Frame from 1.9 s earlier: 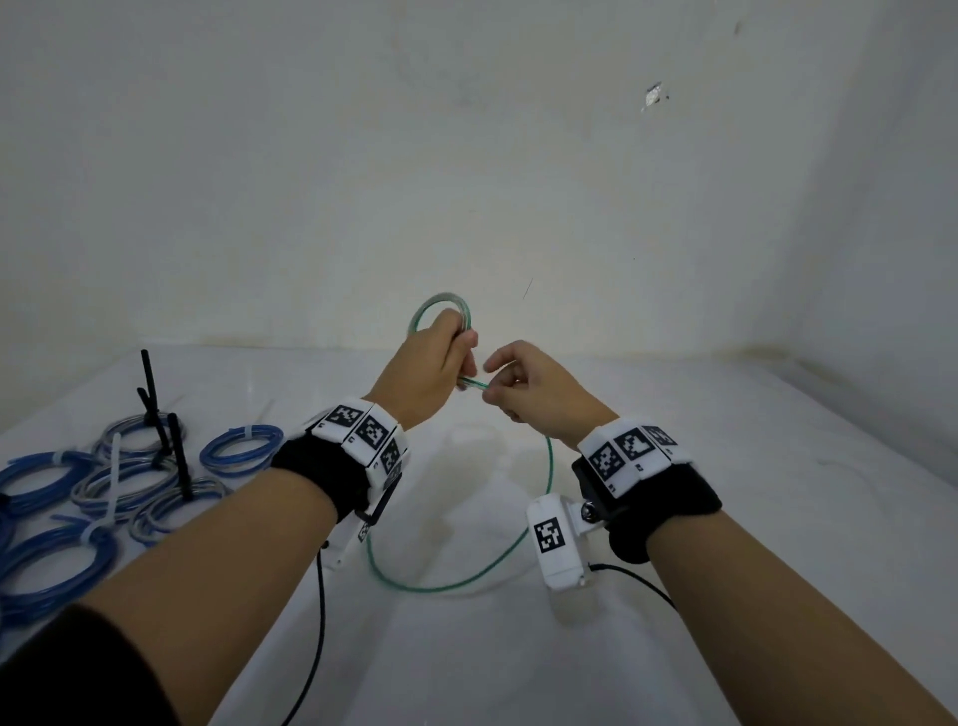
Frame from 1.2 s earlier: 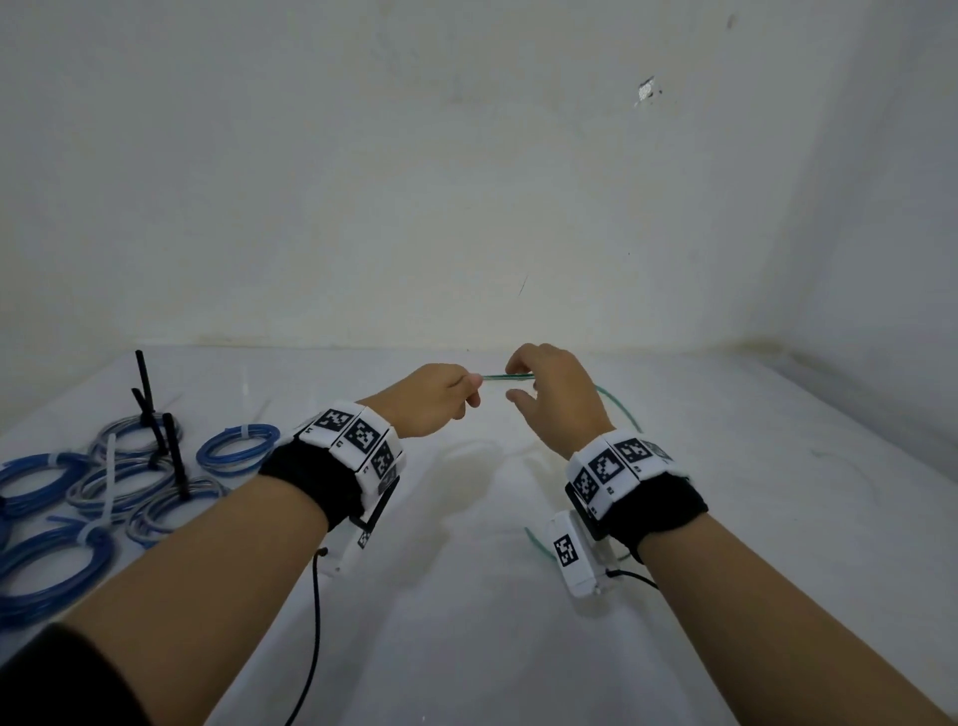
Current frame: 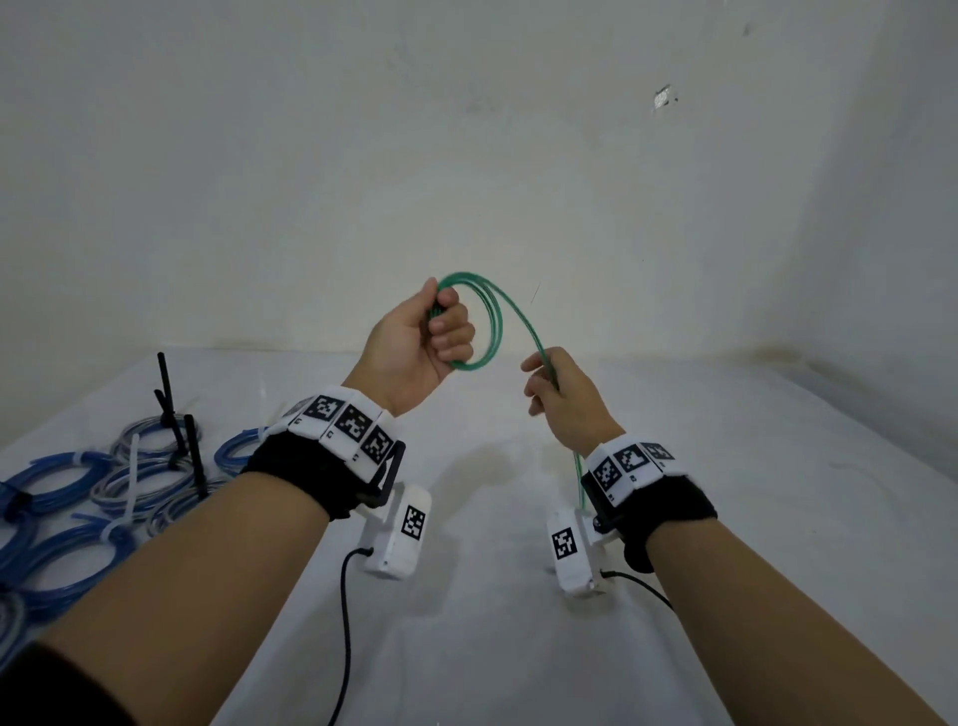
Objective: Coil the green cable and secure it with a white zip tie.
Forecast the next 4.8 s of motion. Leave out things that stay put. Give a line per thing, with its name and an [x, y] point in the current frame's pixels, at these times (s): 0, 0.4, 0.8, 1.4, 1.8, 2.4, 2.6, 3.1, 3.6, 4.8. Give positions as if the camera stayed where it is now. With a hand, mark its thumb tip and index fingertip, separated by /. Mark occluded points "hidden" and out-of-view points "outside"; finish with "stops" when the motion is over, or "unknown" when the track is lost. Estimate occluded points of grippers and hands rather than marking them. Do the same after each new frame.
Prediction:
green cable: [476, 311] [458, 333] [487, 364] [490, 395] [491, 403] [470, 354] [460, 349] [483, 360] [494, 377] [650, 428]
left hand: [436, 280]/[445, 302] [450, 291]/[466, 299] [483, 358]/[480, 379] [489, 342]/[485, 375] [497, 347]/[503, 385] [437, 306]/[462, 327] [423, 302]/[450, 325] [486, 338]/[495, 334] [504, 358]/[522, 357] [646, 378]/[664, 388]
right hand: [542, 379]/[529, 370] [498, 413]/[486, 404] [520, 378]/[496, 376] [525, 369]/[522, 351] [520, 354]/[501, 346] [515, 401]/[492, 388] [498, 403]/[482, 393] [494, 397]/[498, 402] [550, 380]/[539, 333] [674, 381]/[677, 393]

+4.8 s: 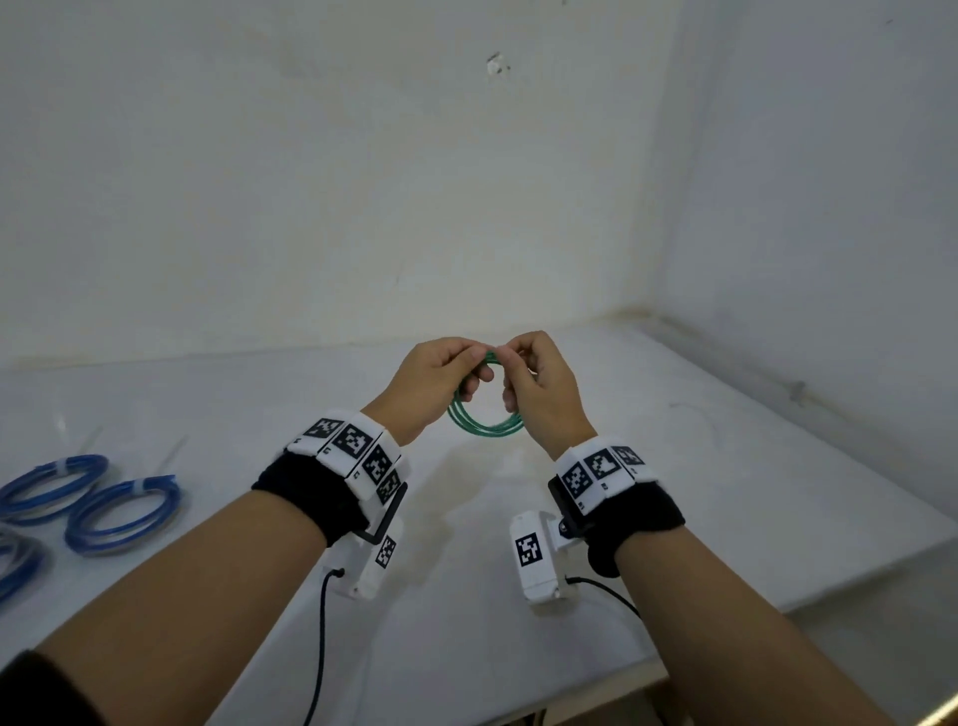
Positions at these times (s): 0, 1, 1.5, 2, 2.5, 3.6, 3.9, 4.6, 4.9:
green cable: [488, 397] [606, 408] [648, 396] [652, 370] [614, 359] [393, 365] [381, 375] [372, 395] [364, 390]
white zip tie: hidden hidden hidden hidden [683, 339] [433, 307] [410, 311] [392, 325] [368, 328]
left hand: [479, 348]/[498, 356] [593, 359]/[596, 365] [646, 356]/[652, 351] [641, 335]/[646, 326] [603, 328]/[604, 321] [391, 325]/[389, 326] [371, 330]/[374, 333] [355, 353]/[372, 350] [352, 352]/[356, 343]
right hand: [505, 347]/[509, 359] [613, 365]/[616, 368] [679, 356]/[676, 362] [723, 429]/[736, 437] [680, 381]/[676, 369] [427, 321]/[414, 325] [405, 330]/[389, 330] [390, 334]/[374, 351] [373, 329]/[361, 318]

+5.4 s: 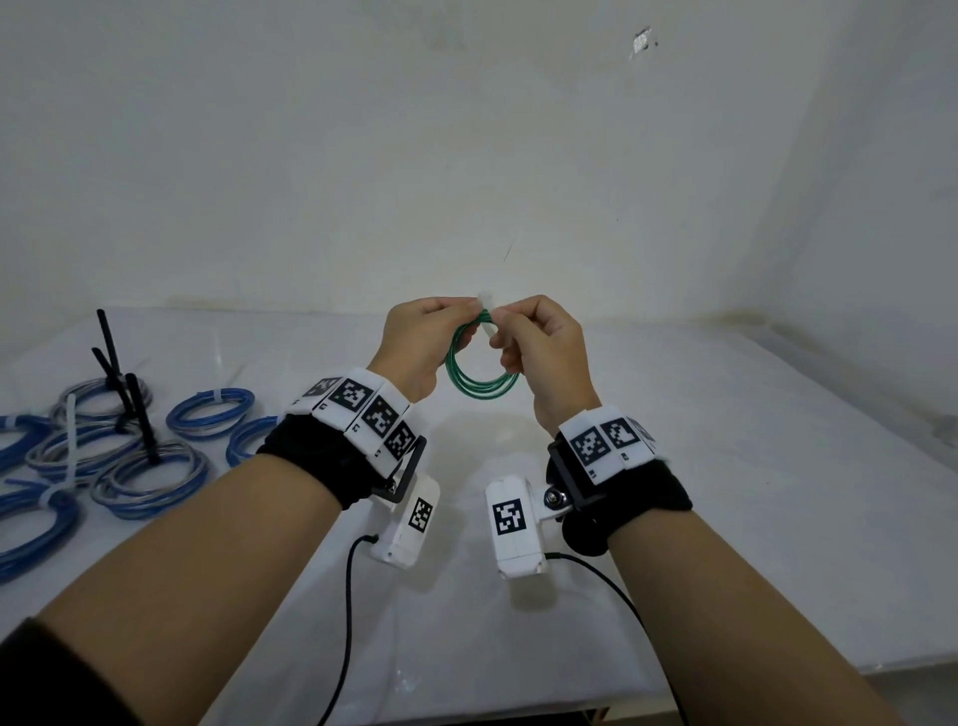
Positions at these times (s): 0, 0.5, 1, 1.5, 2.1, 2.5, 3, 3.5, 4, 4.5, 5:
green cable: [482, 356] [475, 358] [466, 368] [464, 370] [477, 365] [487, 384] [493, 401] [486, 386] [485, 385] [474, 384] [429, 324]
white zip tie: [488, 313] [482, 313] [480, 311] [483, 330] [519, 327] [505, 325] [515, 341] [494, 331] [499, 328] [495, 328] [409, 281]
left hand: [478, 306]/[478, 307] [472, 308]/[473, 311] [474, 313]/[470, 325] [470, 327]/[472, 333] [477, 324]/[489, 323] [485, 330]/[498, 316] [500, 351]/[509, 352] [484, 320]/[488, 326] [499, 335]/[493, 326] [488, 330]/[487, 323] [393, 262]/[373, 269]
right hand: [499, 316]/[502, 324] [494, 315]/[495, 325] [488, 306]/[488, 290] [485, 318]/[480, 318] [547, 281]/[544, 282] [528, 282]/[527, 287] [532, 306]/[532, 309] [488, 301]/[488, 332] [492, 308]/[500, 325] [484, 310]/[492, 326] [427, 294]/[434, 299]

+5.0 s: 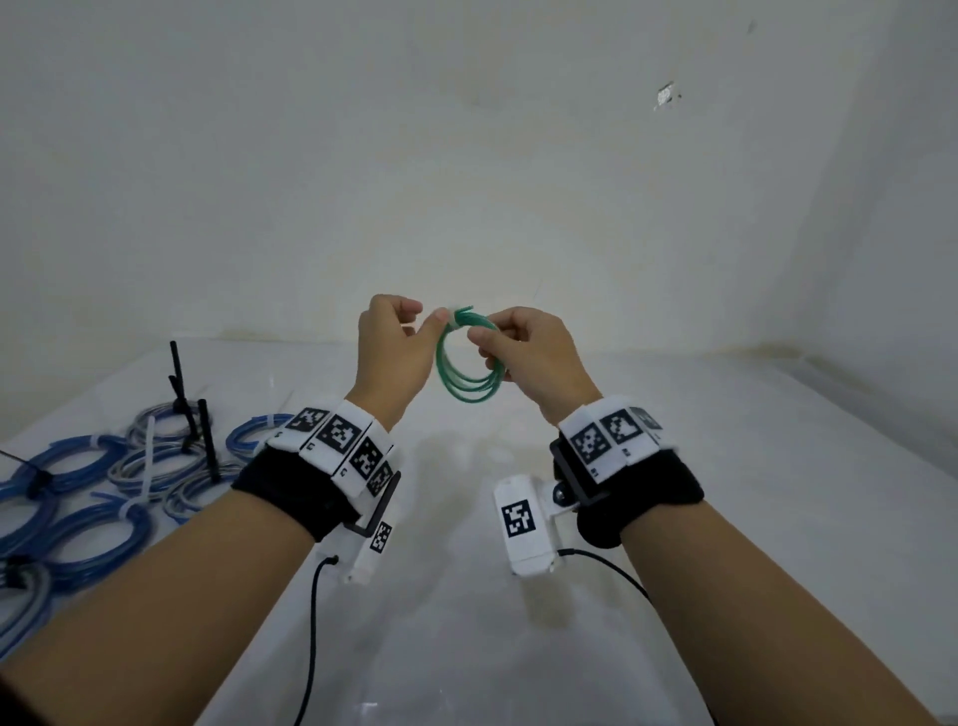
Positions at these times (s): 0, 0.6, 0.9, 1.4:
green cable: [470, 356] [294, 401] [273, 468] [289, 518]
white zip tie: [452, 317] [279, 317] [277, 390] [308, 441]
left hand: [439, 301]/[419, 306] [270, 360]/[279, 372] [253, 441]/[267, 440] [267, 498]/[264, 497]
right hand: [470, 330]/[475, 334] [329, 363]/[344, 394] [307, 452]/[306, 472] [320, 515]/[325, 496]

